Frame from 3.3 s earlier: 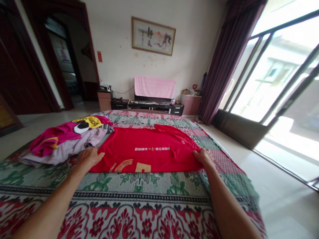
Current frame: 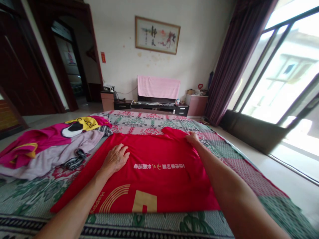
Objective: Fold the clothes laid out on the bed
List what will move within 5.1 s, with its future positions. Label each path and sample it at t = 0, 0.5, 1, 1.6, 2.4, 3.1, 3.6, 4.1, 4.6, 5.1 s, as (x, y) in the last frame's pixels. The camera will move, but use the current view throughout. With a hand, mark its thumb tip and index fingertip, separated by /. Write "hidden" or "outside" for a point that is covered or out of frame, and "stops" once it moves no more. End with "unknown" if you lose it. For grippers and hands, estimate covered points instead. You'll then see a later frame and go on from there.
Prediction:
left hand: (127, 153)/(127, 148) (127, 153)/(127, 147) (127, 152)/(127, 147) (126, 153)/(127, 147) (127, 152)/(127, 147) (127, 152)/(127, 147) (127, 152)/(127, 147) (116, 148)/(120, 143) (116, 138)/(123, 134) (110, 130)/(113, 128)
right hand: (185, 136)/(186, 133) (184, 134)/(184, 134) (191, 138)/(189, 141) (186, 137)/(184, 135) (167, 141)/(164, 141) (151, 141)/(153, 144) (136, 149)/(133, 147) (133, 150)/(136, 155) (141, 152)/(137, 149) (149, 139)/(147, 139)

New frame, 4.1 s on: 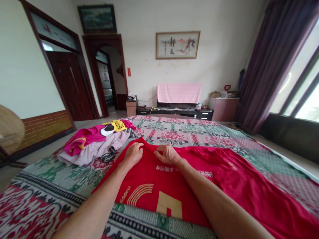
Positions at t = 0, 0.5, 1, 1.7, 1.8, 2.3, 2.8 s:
left hand: (140, 148)/(143, 145) (139, 139)/(145, 136) (135, 132)/(137, 130) (130, 141)/(133, 139) (129, 145)/(132, 144) (127, 146)/(128, 146) (126, 151)/(129, 151)
right hand: (155, 152)/(158, 157) (162, 154)/(159, 151) (171, 142)/(168, 142) (172, 146)/(168, 147) (174, 153)/(171, 155) (183, 153)/(180, 154) (192, 153)/(188, 153)

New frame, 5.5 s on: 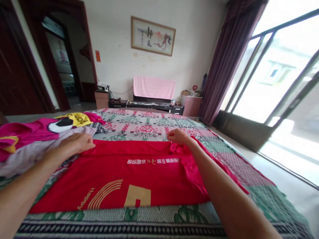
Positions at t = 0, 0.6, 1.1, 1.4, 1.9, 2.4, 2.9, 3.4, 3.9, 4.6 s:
left hand: (94, 144)/(89, 147) (134, 154)/(133, 154) (133, 154)/(132, 154) (133, 154)/(132, 154) (133, 153)/(132, 154) (133, 153)/(132, 155) (132, 153)/(132, 157) stops
right hand: (170, 139)/(168, 141) (186, 149)/(181, 144) (198, 152)/(203, 154) (200, 141)/(204, 146) (197, 145)/(196, 143) (201, 140)/(203, 138) (173, 148)/(172, 151) (186, 141)/(184, 144) (190, 153)/(188, 154) (196, 133)/(195, 131)

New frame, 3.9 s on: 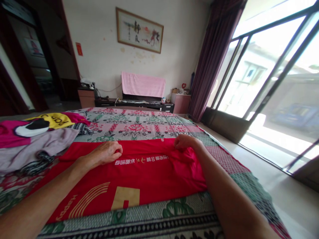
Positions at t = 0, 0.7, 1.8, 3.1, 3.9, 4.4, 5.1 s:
left hand: (119, 153)/(119, 156) (119, 153)/(119, 156) (62, 159)/(66, 161) (45, 178)/(48, 178) (45, 177)/(47, 178) (71, 161)/(70, 166) (136, 163)/(137, 166)
right hand: (179, 148)/(177, 150) (184, 129)/(184, 127) (156, 145)/(155, 144) (161, 167)/(167, 170) (160, 163)/(160, 164) (190, 146)/(188, 149) (179, 139)/(175, 136)

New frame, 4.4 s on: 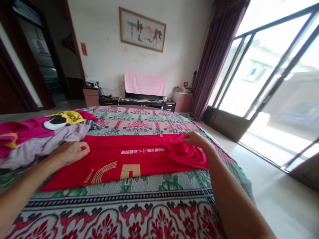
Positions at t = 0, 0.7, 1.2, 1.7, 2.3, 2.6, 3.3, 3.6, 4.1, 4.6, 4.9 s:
left hand: (85, 150)/(85, 154) (138, 152)/(139, 155) (167, 148)/(162, 152) (168, 141)/(167, 144) (166, 142)/(166, 143) (163, 142)/(163, 140) (172, 157)/(171, 157) (164, 147)/(165, 144) (166, 150)/(167, 149) stops
right hand: (185, 141)/(184, 143) (175, 134)/(172, 132) (185, 144)/(185, 145) (190, 140)/(187, 139) (187, 133)/(184, 131) (195, 141)/(193, 141) unknown

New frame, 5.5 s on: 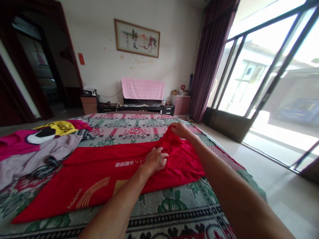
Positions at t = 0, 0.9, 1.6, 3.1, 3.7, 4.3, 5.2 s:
left hand: (165, 159)/(167, 156) (164, 158)/(162, 145) (161, 150)/(161, 143) (163, 156)/(167, 157) (155, 153)/(157, 151) (153, 154)/(156, 153) (163, 154)/(163, 155)
right hand: (172, 128)/(168, 129) (171, 148)/(166, 150) (169, 139)/(167, 141) (188, 142)/(193, 146) unknown

